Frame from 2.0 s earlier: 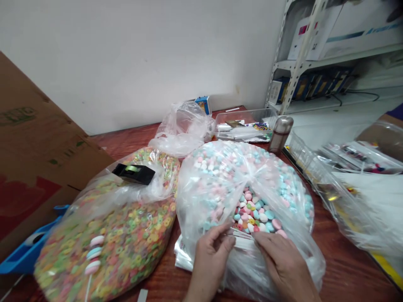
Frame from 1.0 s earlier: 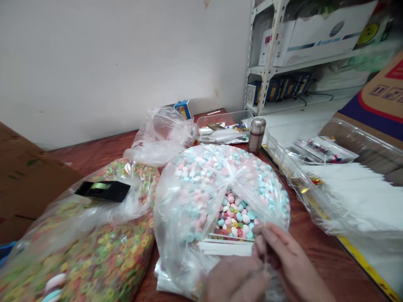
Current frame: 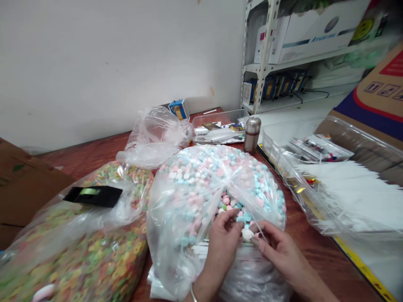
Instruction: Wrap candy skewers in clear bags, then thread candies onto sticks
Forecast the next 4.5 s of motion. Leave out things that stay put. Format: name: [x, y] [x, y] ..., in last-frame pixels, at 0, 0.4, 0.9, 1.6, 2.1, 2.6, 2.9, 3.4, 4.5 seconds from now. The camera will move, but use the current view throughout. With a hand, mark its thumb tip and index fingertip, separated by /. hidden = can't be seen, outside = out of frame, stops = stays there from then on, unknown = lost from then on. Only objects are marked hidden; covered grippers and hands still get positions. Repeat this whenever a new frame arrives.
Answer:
white skewer stick: [261, 233] [258, 228] [251, 227] [242, 237] [241, 237] [239, 235] [239, 239] [256, 226] [249, 233]
small white marshmallow: [247, 234] [245, 230] [243, 231] hidden hidden hidden hidden hidden [255, 237]
blue macaron candy: hidden hidden hidden [223, 216] [225, 218] [228, 221] [231, 227] [257, 223] [251, 234]
left hand: [242, 223]/[242, 213] [242, 228]/[246, 217] [249, 238]/[249, 222] [229, 219]/[222, 209] [230, 221]/[225, 213] [231, 225]/[229, 216] [233, 237]/[233, 226] [239, 218]/[239, 221] [239, 219]/[235, 215]
right hand: [251, 237]/[250, 238] [248, 233]/[248, 233] [253, 237]/[244, 231] [259, 262]/[245, 239] [256, 258]/[244, 242] [252, 261]/[240, 239] [247, 257]/[237, 241] [264, 239]/[269, 246] [265, 249]/[260, 255]

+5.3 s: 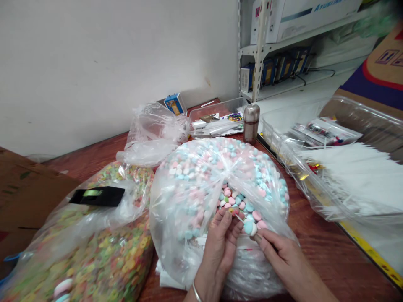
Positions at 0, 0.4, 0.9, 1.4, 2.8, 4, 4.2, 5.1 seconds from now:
white skewer stick: [246, 224] [246, 225] [247, 226] [249, 225] [241, 223] [232, 190] [232, 189] [249, 204]
small white marshmallow: [253, 230] [254, 231] [254, 231] [257, 227] [245, 225] [236, 193] [236, 192] [254, 208]
blue macaron candy: [249, 226] [250, 228] [249, 228] [252, 226] [241, 224] [234, 191] [233, 190] [249, 204]
yellow gummy ring: [231, 211] [234, 212] [234, 212] hidden [230, 216] [230, 189] [230, 187] [245, 199]
left hand: [232, 213]/[231, 210] [236, 215]/[233, 215] [234, 214]/[232, 214] [223, 221]/[221, 222] [230, 219]/[226, 212] [231, 199]/[236, 197] [232, 198]/[236, 195] [241, 214]/[238, 205]
right hand: [256, 237]/[258, 255] [259, 237]/[256, 255] [258, 237]/[255, 252] [269, 241]/[266, 247] [251, 237]/[251, 246] [244, 203]/[236, 200] [243, 204]/[233, 198] [249, 224]/[240, 213]

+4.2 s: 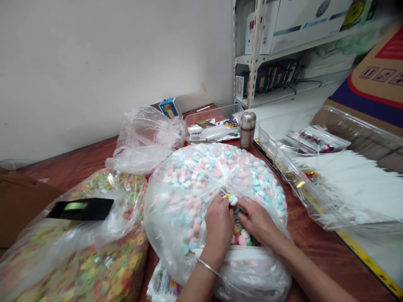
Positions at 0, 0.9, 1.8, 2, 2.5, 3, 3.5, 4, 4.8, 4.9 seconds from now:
white skewer stick: [230, 198] [251, 218] [244, 235] [241, 248] [243, 249] [241, 246] [240, 238] [242, 229] [240, 255] [240, 254]
small white marshmallow: [234, 201] [256, 222] [252, 243] [249, 257] [249, 258] [246, 252] hidden hidden [249, 261] [248, 260]
blue macaron candy: [232, 199] [251, 218] [247, 238] [245, 252] [246, 252] [243, 246] [240, 238] [244, 231] [244, 259] [243, 258]
yellow gummy ring: [228, 196] [247, 211] [242, 232] [240, 246] [240, 244] [238, 238] hidden hidden [238, 254] [237, 253]
blue macaron candy: hidden [239, 225] [224, 224] [221, 221] [225, 223] [230, 224] [234, 228] [237, 222] [231, 247] [230, 246]
left hand: [231, 208]/[235, 205] [242, 228]/[238, 217] [229, 227]/[228, 219] [226, 226]/[224, 217] [229, 228]/[227, 218] [231, 231]/[230, 218] [234, 237]/[237, 224] [220, 257]/[228, 250] [216, 239]/[212, 240] [218, 242]/[212, 235]
right hand: [242, 214]/[232, 207] [252, 240]/[241, 226] [254, 259]/[254, 267] [256, 281]/[255, 292] [254, 266]/[244, 279] [244, 259]/[245, 274] [239, 248]/[238, 258] [251, 241]/[253, 254] [254, 278]/[252, 287] [254, 276]/[251, 285]

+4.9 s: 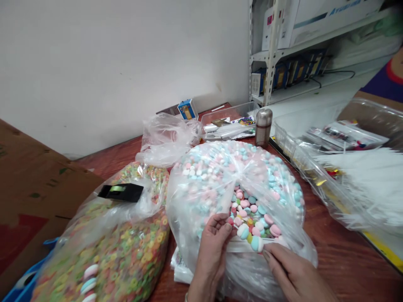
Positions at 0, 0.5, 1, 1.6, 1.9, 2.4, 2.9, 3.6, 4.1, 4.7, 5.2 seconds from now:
white skewer stick: [253, 239] [253, 237] [239, 238] [242, 213] [253, 196] [240, 194] [251, 194] [247, 197] [252, 228] stops
small white marshmallow: [261, 245] [260, 243] [245, 245] [247, 218] [257, 199] [243, 196] [255, 199] [252, 202] [261, 237] stops
blue macaron candy: [256, 242] [255, 240] [241, 240] [243, 215] [254, 197] [241, 195] [252, 196] [248, 199] [256, 233] stops
yellow gummy ring: [250, 238] [251, 235] [237, 236] [240, 212] [252, 194] [238, 192] [249, 193] [246, 195] [252, 227] stops
blue macaron candy: [243, 232] [245, 229] [232, 231] [237, 208] [249, 191] [235, 189] [246, 189] [243, 191] [247, 222] stops
red gummy ring: [229, 221] [240, 224] [230, 225] [232, 204] [246, 186] [232, 186] [243, 185] [238, 187] [242, 216] stops
left hand: [232, 224]/[227, 219] [239, 227]/[234, 225] [226, 216]/[234, 217] [221, 213]/[224, 205] [236, 220]/[239, 218] [243, 214]/[245, 207] [236, 206]/[237, 204] [250, 213]/[243, 205] [239, 209]/[234, 204] [238, 209]/[233, 204] [243, 213]/[236, 206]
right hand: [266, 258]/[263, 266] [264, 253]/[261, 265] [257, 261]/[245, 259] [251, 227]/[246, 230] [257, 207]/[252, 208] [249, 206]/[243, 205] [248, 207]/[241, 205] [247, 210]/[243, 210] [263, 246]/[259, 259] [265, 244]/[256, 253] [263, 244]/[256, 255]

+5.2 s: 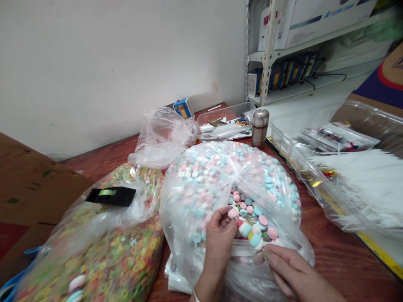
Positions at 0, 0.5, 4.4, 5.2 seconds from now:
white skewer stick: [251, 235] [251, 235] outside outside
pink macaron candy: [233, 214] [234, 214] [90, 279] [99, 278]
left hand: [240, 218]/[233, 210] [240, 217]/[233, 211] [91, 281]/[79, 277] outside
right hand: [262, 251]/[254, 262] [261, 250]/[252, 264] [274, 257]/[269, 248] unknown

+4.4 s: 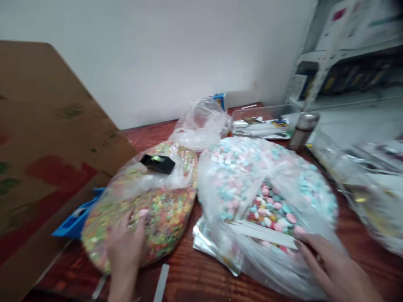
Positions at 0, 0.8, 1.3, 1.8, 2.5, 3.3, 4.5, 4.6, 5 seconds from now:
white skewer stick: [139, 226] [140, 232] [143, 219] [144, 218] [145, 214] stops
pink macaron candy: [144, 213] [145, 217] [155, 205] [153, 201] [156, 197] stops
white skewer stick: hidden hidden hidden hidden hidden [299, 212] [287, 214] [286, 214] [284, 213]
small pink marshmallow: hidden hidden hidden hidden hidden hidden [274, 218] [273, 216] [268, 212]
left hand: [147, 213]/[139, 209] [135, 240]/[124, 235] [134, 232]/[129, 218] [137, 225]/[129, 218] [222, 226]/[224, 218] [253, 209]/[259, 207] [274, 217]/[264, 202] [273, 216]/[265, 204] [274, 215]/[265, 206]

